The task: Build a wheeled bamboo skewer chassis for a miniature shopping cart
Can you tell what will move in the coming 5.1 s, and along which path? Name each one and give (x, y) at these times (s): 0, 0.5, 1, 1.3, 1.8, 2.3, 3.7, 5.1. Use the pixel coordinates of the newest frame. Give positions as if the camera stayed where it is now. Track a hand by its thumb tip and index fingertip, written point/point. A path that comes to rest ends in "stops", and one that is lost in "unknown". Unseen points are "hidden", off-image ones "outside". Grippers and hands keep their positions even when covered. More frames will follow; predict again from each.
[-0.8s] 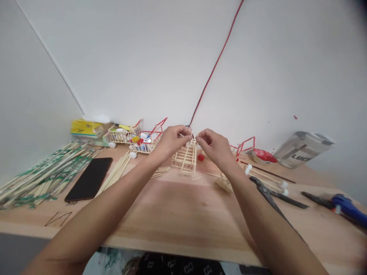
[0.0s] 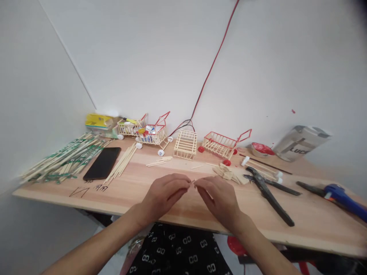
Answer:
U-shaped bamboo skewer chassis frame: (192, 186) (184, 199) (184, 201) (184, 201) (187, 189) (186, 186) (190, 193) (190, 183)
left hand: (184, 190)/(191, 189) (178, 225)/(192, 218) (176, 208)/(181, 202) (181, 203)/(185, 199) (184, 190)/(184, 187) (181, 182)/(185, 178) (194, 182)/(192, 189) (187, 186)/(188, 185)
right hand: (199, 187)/(194, 186) (197, 216)/(187, 213) (201, 219)/(187, 214) (198, 219)/(189, 215) (198, 205)/(197, 203) (196, 196)/(195, 189) (198, 195)/(193, 192) (191, 193)/(191, 198)

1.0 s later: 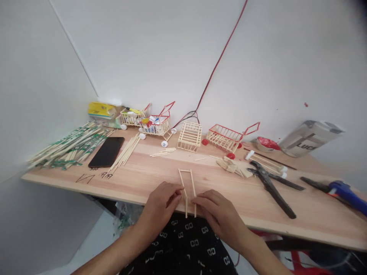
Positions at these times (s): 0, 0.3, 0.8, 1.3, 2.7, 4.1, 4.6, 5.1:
U-shaped bamboo skewer chassis frame: (188, 190) (188, 190) (192, 179) (190, 176) (193, 183) (194, 174) (194, 175) (193, 172)
left hand: (180, 196)/(185, 191) (185, 192)/(188, 188) (188, 180)/(187, 177) (185, 172)/(189, 168) (197, 173)/(195, 180) (191, 176)/(192, 176) (193, 179)/(192, 178) (189, 178)/(191, 177)
right hand: (204, 207)/(190, 202) (202, 208)/(193, 204) (202, 194)/(200, 192) (199, 186)/(199, 180) (201, 185)/(196, 183) (195, 183)/(195, 188) (194, 186)/(195, 190) (197, 184)/(194, 188)

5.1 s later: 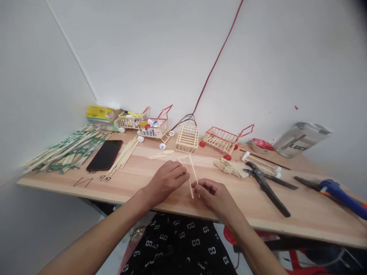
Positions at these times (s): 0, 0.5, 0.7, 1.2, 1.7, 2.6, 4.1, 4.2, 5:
U-shaped bamboo skewer chassis frame: (190, 173) (187, 178) stops
skewer axle with two white wheels: (263, 161) (263, 161) (263, 161) (263, 161) (263, 161) (263, 161) hidden (261, 158) (189, 197)
left hand: (187, 179)/(189, 178) (183, 181)/(184, 183) (182, 182)/(183, 184) (181, 181)/(184, 183) (167, 162)/(170, 161) (139, 166)/(144, 164) (146, 168)/(148, 168) (147, 169)/(149, 169) (157, 179)/(161, 179)
right hand: (195, 185)/(192, 190) (195, 187)/(198, 191) (195, 186)/(197, 192) (195, 189)/(196, 194) (226, 186)/(230, 200) (239, 190)/(242, 203) unknown

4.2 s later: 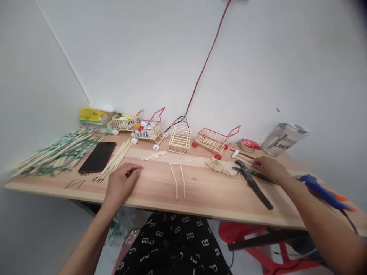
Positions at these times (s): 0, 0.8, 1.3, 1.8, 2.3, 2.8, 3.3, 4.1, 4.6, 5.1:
U-shaped bamboo skewer chassis frame: (179, 179) (179, 179) (179, 179) (179, 179) (179, 179) (179, 179) (184, 183) (170, 163) (175, 167) (176, 166)
skewer axle with two white wheels: (248, 157) (180, 195) (179, 195) (180, 194) (180, 186) (190, 157) (195, 156) (207, 162) (178, 181) (179, 181)
left hand: (140, 169)/(142, 169) (150, 179)/(153, 178) (167, 190)/(170, 186) (172, 197)/(175, 194) (169, 185)/(173, 183) (161, 174)/(167, 172) (179, 175)/(183, 174) (177, 157)/(175, 159) (183, 161)/(180, 163) (183, 163)/(180, 164)
right hand: (254, 164)/(255, 168) (191, 192)/(193, 197) (190, 194)/(192, 197) (188, 196)/(189, 197) (189, 185)/(190, 189) (196, 161)/(195, 162) (201, 161)/(199, 162) (208, 164)/(205, 164) (185, 179)/(185, 181) (185, 182)/(187, 180)

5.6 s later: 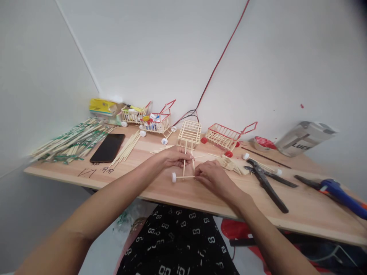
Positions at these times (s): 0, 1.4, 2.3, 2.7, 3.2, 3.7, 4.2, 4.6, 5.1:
U-shaped bamboo skewer chassis frame: (189, 162) (189, 160) (191, 159) (190, 160) (189, 161) (192, 161) (195, 156) stops
left hand: (197, 159)/(193, 161) (196, 156)/(191, 157) (190, 157)/(185, 161) (189, 157)/(184, 161) (187, 159)/(179, 166) (184, 162)/(182, 167) (191, 158)/(186, 162) (190, 157)/(188, 161) (190, 161)/(187, 166)
right hand: (197, 177)/(197, 178) (194, 164)/(198, 170) (195, 165)/(198, 171) (195, 165)/(198, 171) (196, 165)/(199, 172) (198, 167)/(201, 174) (198, 162)/(199, 167) (199, 161)/(200, 167) (198, 165)/(200, 170)

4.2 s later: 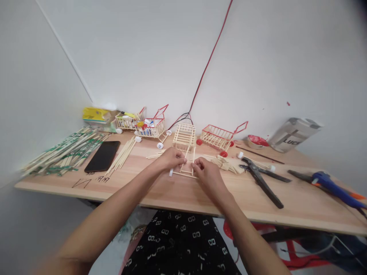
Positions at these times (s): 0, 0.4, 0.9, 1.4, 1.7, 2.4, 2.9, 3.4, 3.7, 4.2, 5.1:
U-shaped bamboo skewer chassis frame: (190, 159) (190, 159) (190, 159) (190, 160) (189, 161) (188, 167) (188, 167) (189, 167) (189, 171) (177, 181) (183, 186)
skewer axle with two white wheels: (187, 175) (187, 175) (187, 175) (187, 175) (191, 176) (195, 177) (203, 169) (223, 169) (225, 169) (207, 165) (194, 167)
left hand: (187, 161)/(183, 165) (186, 160)/(184, 164) (186, 164)/(183, 169) (186, 164)/(182, 170) (186, 165)/(180, 170) (182, 173)/(182, 172) (175, 166)/(179, 163) (196, 175)/(195, 177) (196, 172)/(195, 177) (184, 170)/(185, 167) (189, 172)/(188, 168)
right hand: (194, 165)/(195, 169) (194, 163)/(196, 169) (194, 167)/(196, 172) (195, 168)/(197, 174) (200, 169)/(201, 175) (203, 178)/(202, 180) (213, 174)/(212, 177) (227, 176)/(227, 178) (229, 176)/(228, 180) (213, 171)/(213, 175) (203, 172)/(200, 173)

